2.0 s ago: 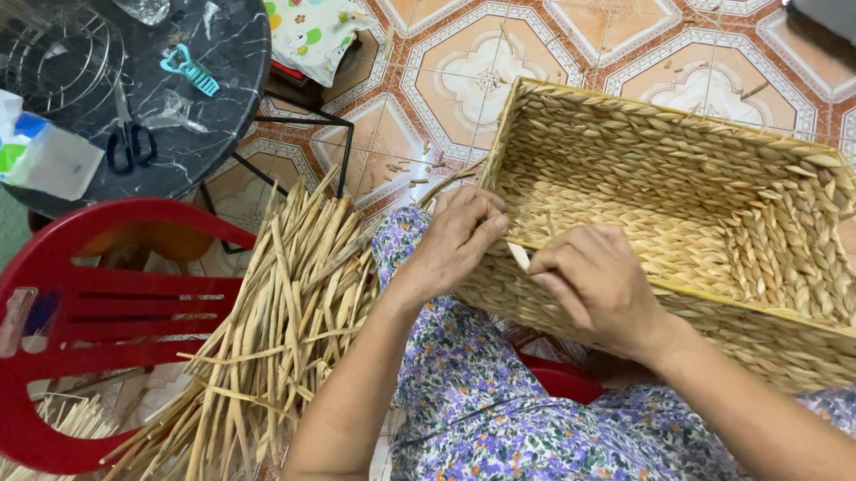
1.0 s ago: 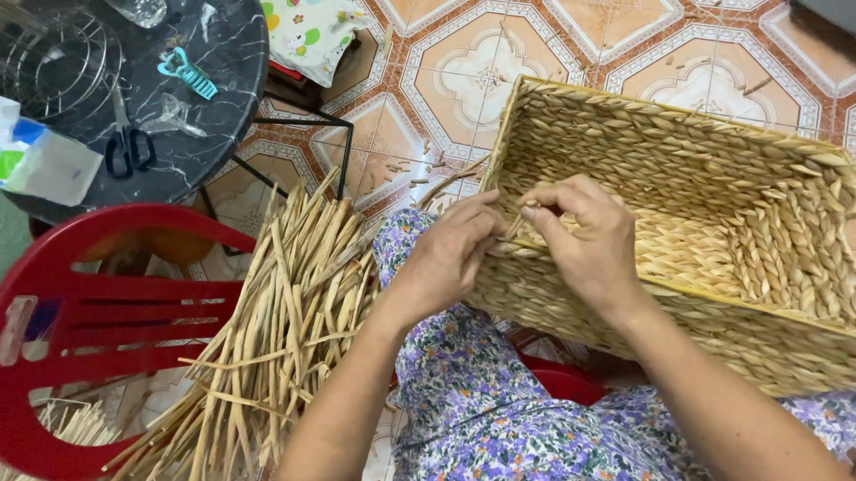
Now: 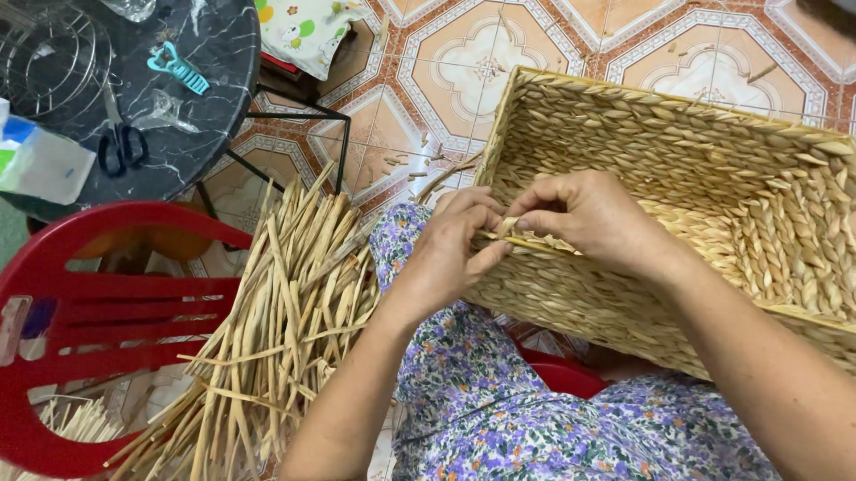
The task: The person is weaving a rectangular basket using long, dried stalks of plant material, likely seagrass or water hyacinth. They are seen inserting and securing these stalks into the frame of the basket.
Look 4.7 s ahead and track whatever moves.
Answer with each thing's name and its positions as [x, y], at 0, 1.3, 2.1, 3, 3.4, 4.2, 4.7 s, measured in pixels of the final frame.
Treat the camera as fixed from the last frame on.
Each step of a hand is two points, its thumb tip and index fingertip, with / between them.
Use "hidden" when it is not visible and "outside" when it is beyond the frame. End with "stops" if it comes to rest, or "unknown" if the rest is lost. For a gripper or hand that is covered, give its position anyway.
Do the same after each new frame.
short pale stalk strip: [507, 227] [513, 230] [513, 238] [510, 243] [512, 248] [512, 248] [516, 259]
left hand: [509, 250]/[497, 232] [509, 227]/[497, 227] [505, 227]/[501, 220] [502, 228]/[497, 234] [505, 236]/[502, 231] [505, 237]/[506, 230] [504, 244]/[508, 235]
right hand: [519, 222]/[513, 213] [527, 241]/[534, 227] [524, 249]/[533, 245] [516, 260]/[517, 249] [525, 256]/[533, 252] [525, 264]/[532, 257] [523, 267]/[519, 260]

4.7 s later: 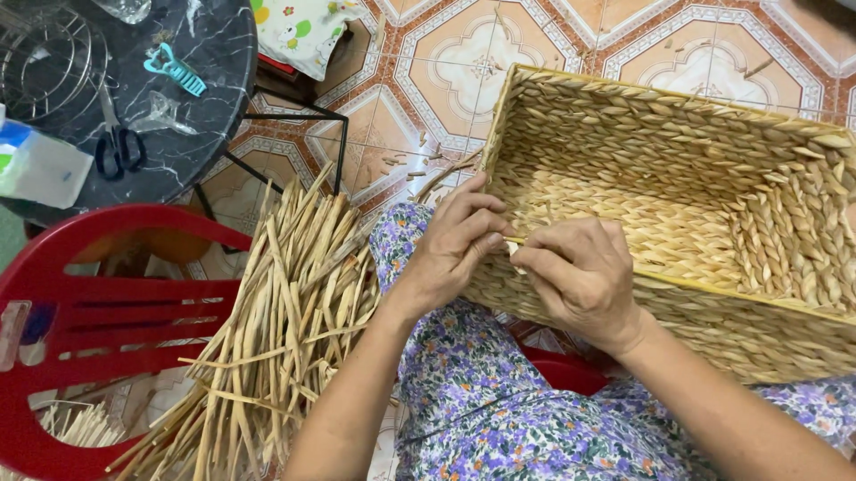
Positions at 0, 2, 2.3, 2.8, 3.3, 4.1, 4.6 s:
rectangular woven basket: [666, 224] [676, 252] [719, 263] stops
tied bundle of dried stalks: hidden outside outside [648, 236] [623, 245] [619, 255] [628, 265]
short pale stalk strip: [515, 253] hidden hidden [529, 266] stops
left hand: [503, 240]/[507, 231] [491, 226]/[473, 187] [608, 329]/[613, 306] [686, 326]/[689, 271] [647, 319]/[641, 268] [642, 320]/[651, 292] [648, 332]/[647, 292]
right hand: [522, 263]/[518, 255] outside outside [819, 237]/[792, 209] [669, 292]/[676, 280] [676, 299]/[681, 299] [681, 294]/[701, 288]

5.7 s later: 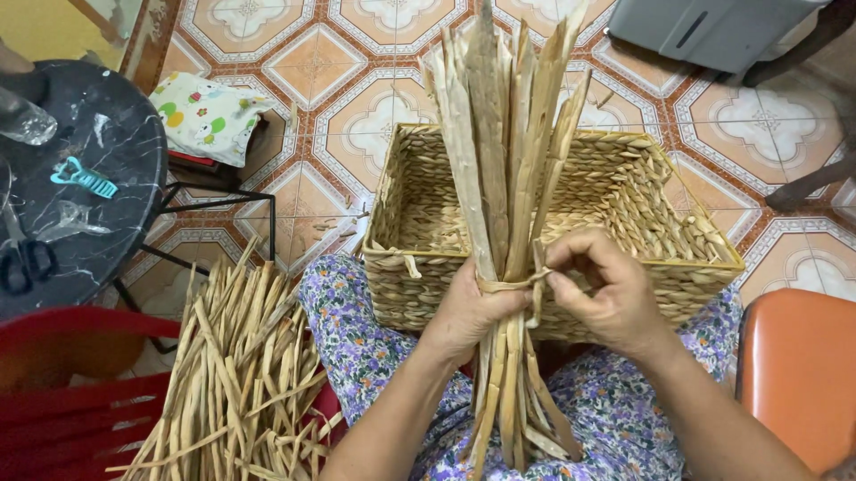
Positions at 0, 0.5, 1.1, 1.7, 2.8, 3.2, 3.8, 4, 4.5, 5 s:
tied bundle of dried stalks: [506, 247] [510, 249] [524, 267] [555, 247] [505, 245] [498, 240] [501, 227] [534, 228] [530, 229] [600, 261]
left hand: [532, 296]/[525, 256] [509, 288]/[517, 244] [512, 300]/[522, 269] [545, 310]/[533, 298] [512, 254]/[542, 240] [523, 256]/[527, 231] [518, 246]/[537, 223] [571, 273]/[576, 247] [552, 246]/[561, 229] [570, 246]/[551, 236]
right hand: [547, 278]/[555, 262] [580, 289]/[562, 270] [556, 323]/[550, 306] [569, 261]/[553, 235] [531, 309]/[536, 272] [544, 339]/[550, 322] [550, 328]/[538, 302] [561, 308]/[545, 286] [552, 357]/[542, 325] [609, 360]/[610, 339]

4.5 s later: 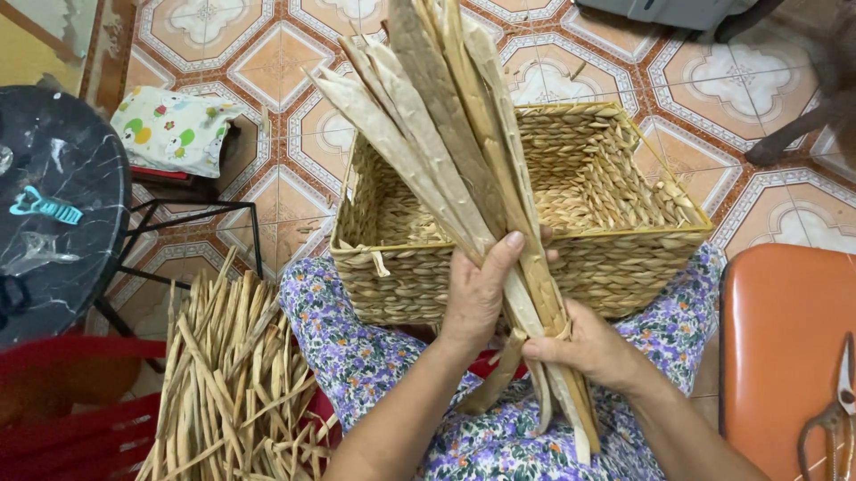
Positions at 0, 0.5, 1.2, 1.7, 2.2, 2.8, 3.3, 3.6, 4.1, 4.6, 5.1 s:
tied bundle of dried stalks: [498, 220] [570, 245] [705, 295] outside [821, 385] [749, 317] stops
long flat dried stalk: hidden hidden [469, 190] [399, 270] [456, 269] [520, 272] [568, 301] [539, 334] [461, 384] [506, 292] [561, 282]
left hand: [516, 236]/[527, 218] [536, 234]/[518, 225] [411, 163]/[416, 164] [349, 204]/[366, 205] [429, 217]/[436, 216] [477, 257]/[476, 239] [464, 328]/[467, 322] [423, 326]/[416, 319] [420, 325]/[413, 318] [431, 353]/[431, 361] [448, 407]/[443, 412]
right hand: [531, 346]/[521, 314] [590, 342]/[590, 321] [746, 411]/[744, 393] outside unknown

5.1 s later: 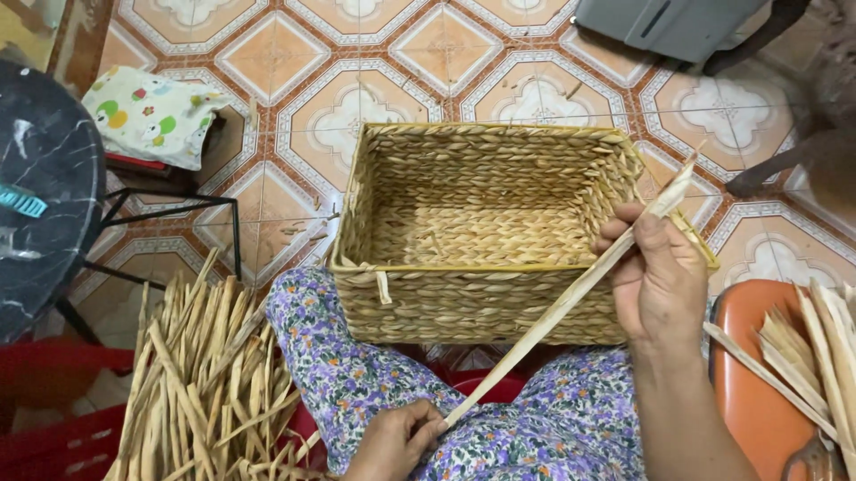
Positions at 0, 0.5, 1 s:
long flat dried stalk: [568, 301] [716, 360] [524, 340]
left hand: [445, 424]/[439, 429] [379, 355]/[385, 336] [369, 265]/[368, 252]
right hand: [651, 217]/[626, 213] [732, 233]/[710, 229] [448, 275]/[445, 261]

